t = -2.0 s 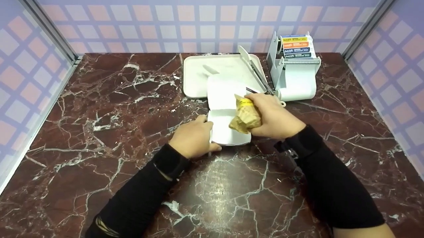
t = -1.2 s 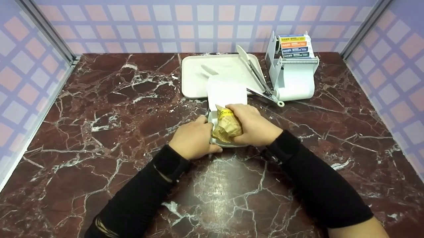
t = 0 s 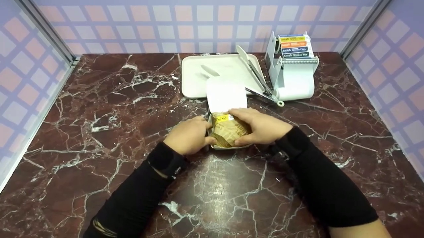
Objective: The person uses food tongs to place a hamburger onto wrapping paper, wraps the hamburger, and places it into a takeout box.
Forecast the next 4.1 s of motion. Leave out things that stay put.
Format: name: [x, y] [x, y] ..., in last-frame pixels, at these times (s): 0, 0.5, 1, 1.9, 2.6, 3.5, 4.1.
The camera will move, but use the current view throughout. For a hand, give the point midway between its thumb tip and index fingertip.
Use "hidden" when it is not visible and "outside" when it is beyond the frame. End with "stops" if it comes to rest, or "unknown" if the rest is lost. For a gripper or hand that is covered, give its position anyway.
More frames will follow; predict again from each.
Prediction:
left hand: [212, 134] [213, 137] [219, 122] [226, 125] [227, 126] [224, 123] [214, 123]
right hand: [229, 124] [232, 126] [230, 127] [230, 125] [245, 99] [242, 95] [237, 102]

